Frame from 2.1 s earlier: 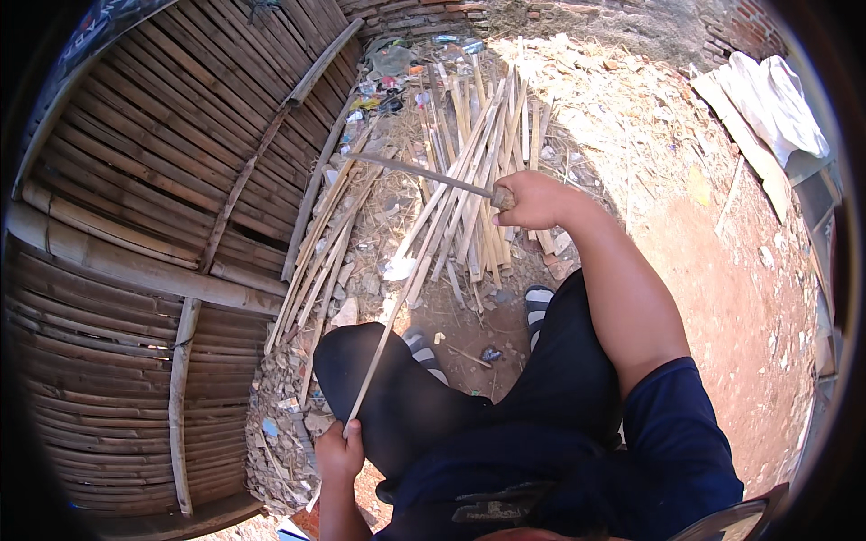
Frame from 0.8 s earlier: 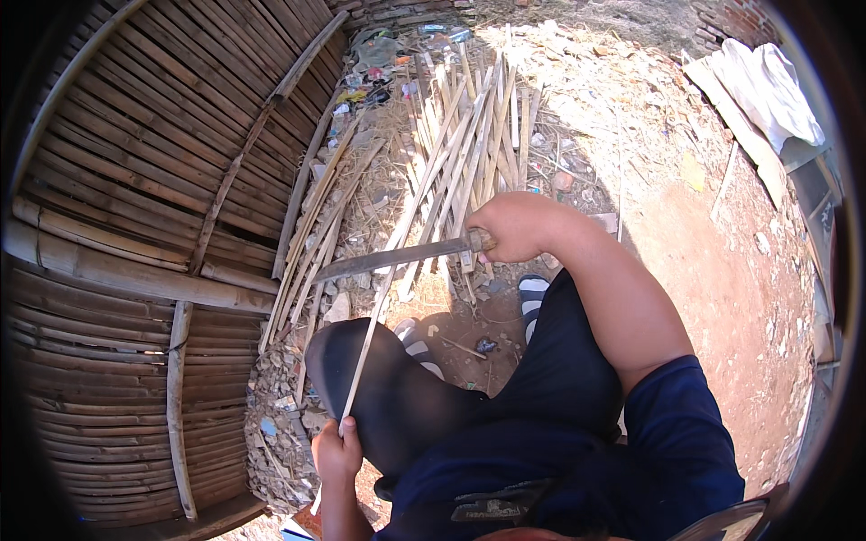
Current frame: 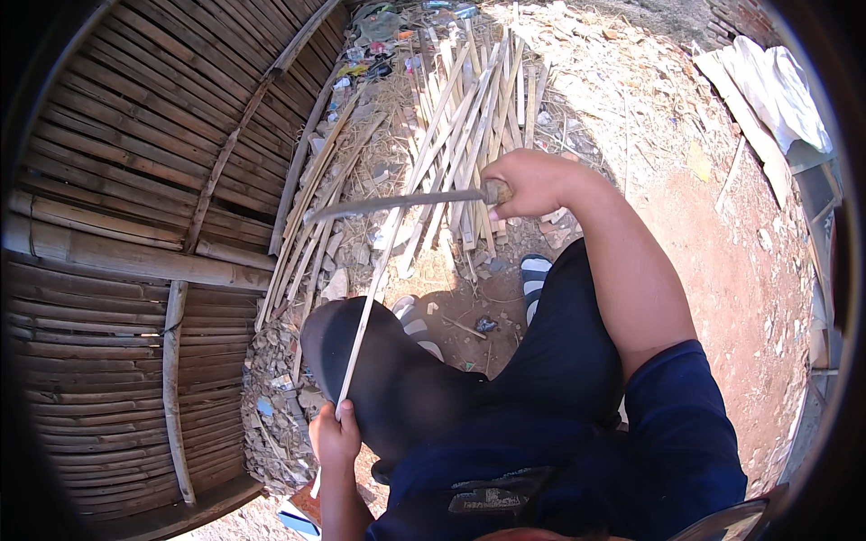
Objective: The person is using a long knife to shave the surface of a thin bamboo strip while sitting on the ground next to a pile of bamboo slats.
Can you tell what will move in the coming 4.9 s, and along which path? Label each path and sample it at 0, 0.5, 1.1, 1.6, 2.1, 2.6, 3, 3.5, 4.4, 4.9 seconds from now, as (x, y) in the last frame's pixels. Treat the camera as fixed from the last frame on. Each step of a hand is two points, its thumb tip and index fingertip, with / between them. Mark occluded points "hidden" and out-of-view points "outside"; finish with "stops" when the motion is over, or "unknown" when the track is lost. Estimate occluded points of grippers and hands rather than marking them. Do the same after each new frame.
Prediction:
long knife with wooden handle: (410, 200) (401, 264) (403, 259) (397, 281) (414, 192) (450, 112) (402, 239) (394, 287) (463, 119) (425, 150)
right hand: (495, 218)/(492, 189) (489, 245)/(481, 219) (489, 244)/(476, 219) (482, 263)/(470, 236) (502, 224)/(492, 192) (516, 169)/(518, 148) (486, 238)/(478, 215) (482, 270)/(465, 239) (503, 176)/(504, 144) (497, 198)/(494, 175)

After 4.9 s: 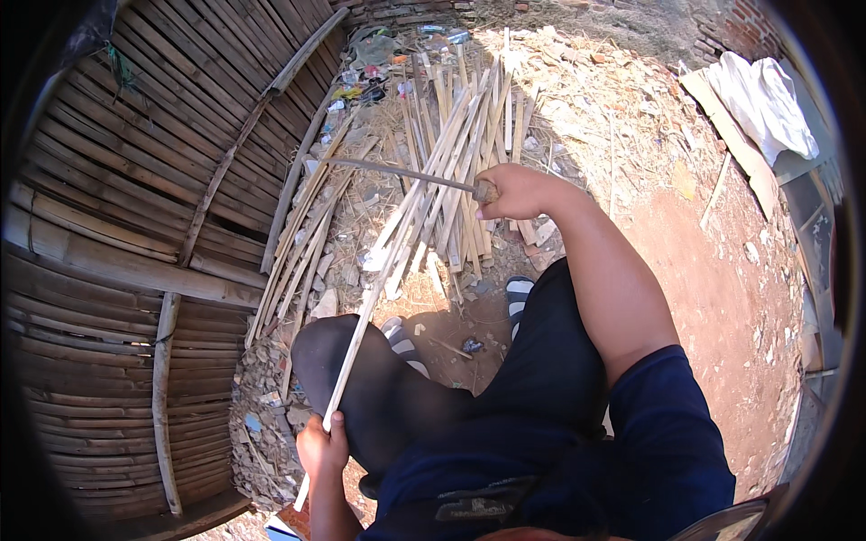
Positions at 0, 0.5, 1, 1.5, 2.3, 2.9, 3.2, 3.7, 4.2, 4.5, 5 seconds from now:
long knife with wooden handle: (415, 174) (390, 277) (386, 295) (410, 186) (392, 249) (397, 230) (419, 169) (387, 292) (396, 259) (439, 148) (392, 263)
right hand: (484, 221)/(482, 199) (471, 272)/(464, 249) (466, 281)/(458, 254) (484, 228)/(481, 196) (477, 266)/(463, 234) (477, 250)/(470, 224) (487, 217)/(488, 188) (467, 274)/(455, 249) (476, 269)/(466, 242) (494, 207)/(496, 175) (475, 268)/(469, 236)

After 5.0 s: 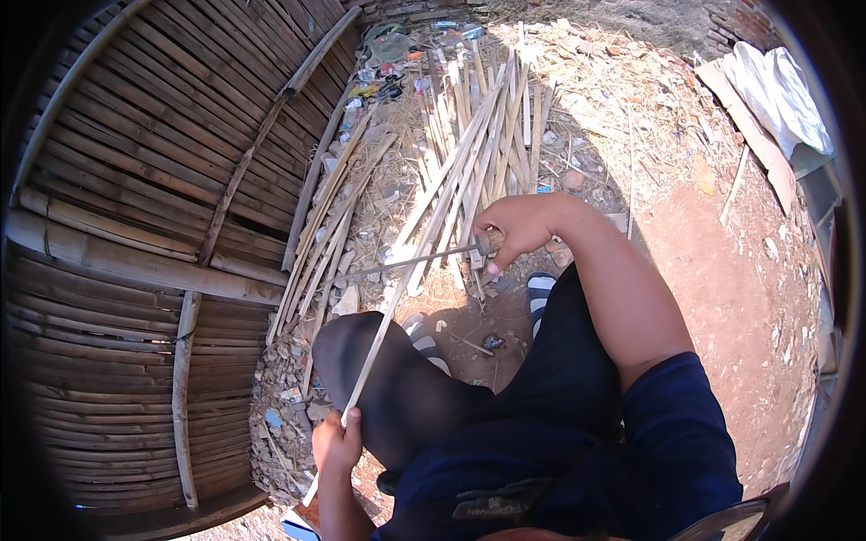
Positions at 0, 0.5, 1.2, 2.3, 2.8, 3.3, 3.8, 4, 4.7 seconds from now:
long knife with wooden handle: (411, 261) (404, 313) (408, 288) (410, 236) (448, 148) (463, 146) (413, 230) (440, 162) (446, 156)
right hand: (495, 265)/(488, 232) (479, 298)/(470, 267) (490, 274)/(483, 249) (488, 256)/(484, 230) (505, 199)/(509, 171) (502, 198)/(508, 174) (489, 247)/(483, 220) (501, 210)/(503, 182) (510, 204)/(512, 173)

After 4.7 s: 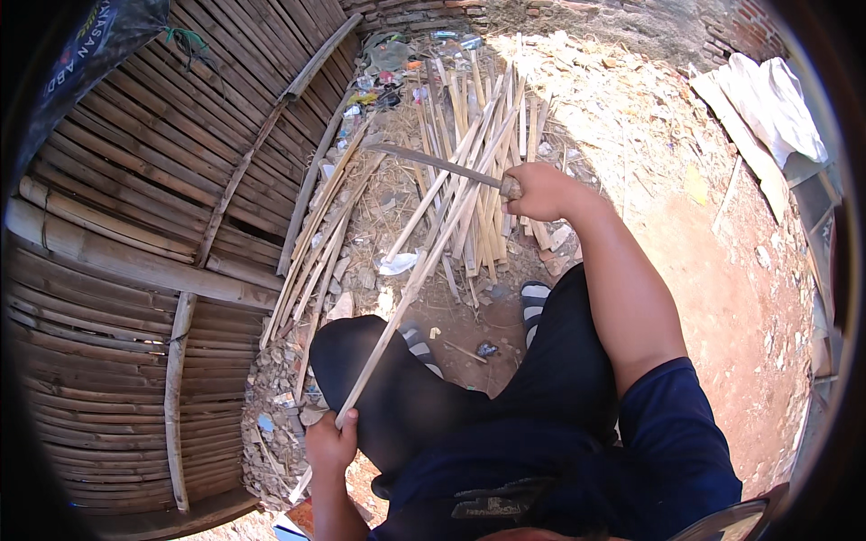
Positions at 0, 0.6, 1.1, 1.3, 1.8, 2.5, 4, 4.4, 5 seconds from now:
long knife with wooden handle: (447, 165) (457, 156) (451, 163) (432, 203) (461, 155) (419, 183) (405, 294) (453, 156) (446, 160)
thin bamboo strip: (414, 287) (416, 283) (415, 284) (419, 287) (420, 284) (404, 285) (404, 283) (400, 282) (387, 281)
right hand: (508, 213)/(510, 183) (510, 210)/(517, 185) (503, 222)/(507, 197) (498, 242)/(496, 211) (502, 211)/(506, 183) (485, 238)/(482, 205) (484, 283)/(472, 255) (504, 217)/(509, 181) (502, 219)/(504, 190)

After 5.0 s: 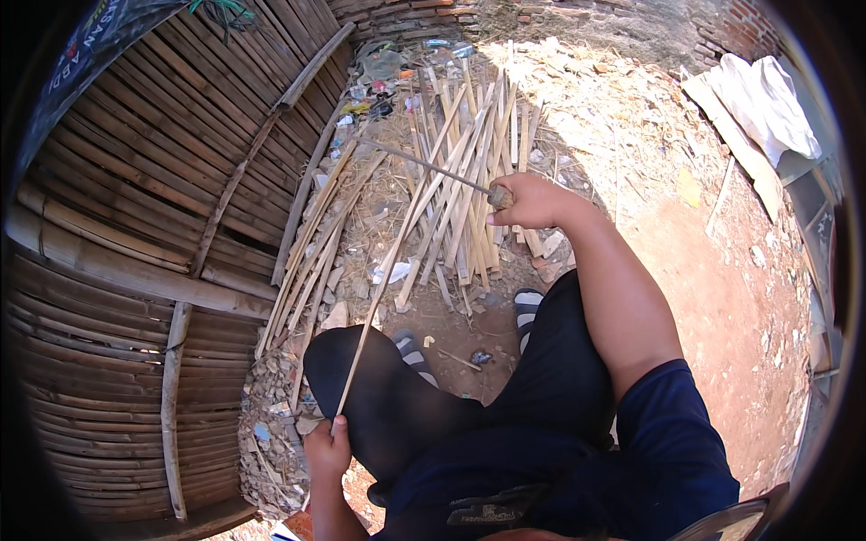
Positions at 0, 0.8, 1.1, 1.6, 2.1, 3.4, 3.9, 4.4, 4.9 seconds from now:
long knife with wooden handle: (437, 169) (398, 279) (423, 190) (399, 281) (404, 277) (419, 183) (392, 202) (392, 179) (406, 183)
thin bamboo strip: (380, 289) (388, 292) (384, 291) (386, 295) (386, 293) (378, 302) (395, 293) (389, 264) (389, 275)
left hand: (343, 415)/(338, 437) (348, 415)/(337, 437) (347, 415)/(336, 437) (348, 416)/(336, 436) (344, 415)/(334, 437) (343, 415)/(335, 436) (353, 416)/(341, 435) (341, 424)/(334, 431) (350, 432)/(347, 440)
right hand: (493, 227)/(495, 198) (475, 286)/(469, 254) (489, 231)/(494, 206) (478, 275)/(471, 249) (481, 274)/(470, 244) (489, 223)/(486, 192) (469, 235)/(462, 202) (454, 226)/(446, 195) (473, 228)/(473, 205)

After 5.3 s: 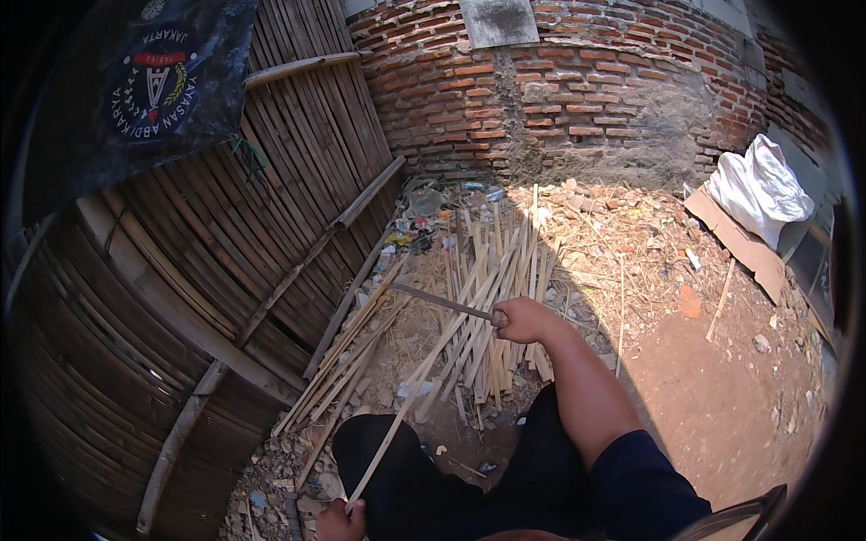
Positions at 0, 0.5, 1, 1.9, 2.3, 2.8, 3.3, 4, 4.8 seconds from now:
long knife with wooden handle: (448, 303) (442, 321) (435, 322) (416, 386) (451, 307) (469, 296) (443, 318) (458, 295) (415, 389)
thin bamboo strip: (411, 396) (408, 414) (409, 412) (410, 410) (411, 404) (413, 404) (408, 409) stops
right hand: (494, 345)/(491, 324) (493, 357)/(489, 337) (489, 353)/(486, 332) (484, 386)/(476, 362) (492, 351)/(495, 332) (495, 339)/(501, 319) (493, 351)/(491, 333) (496, 341)/(495, 318) (479, 388)/(478, 367)

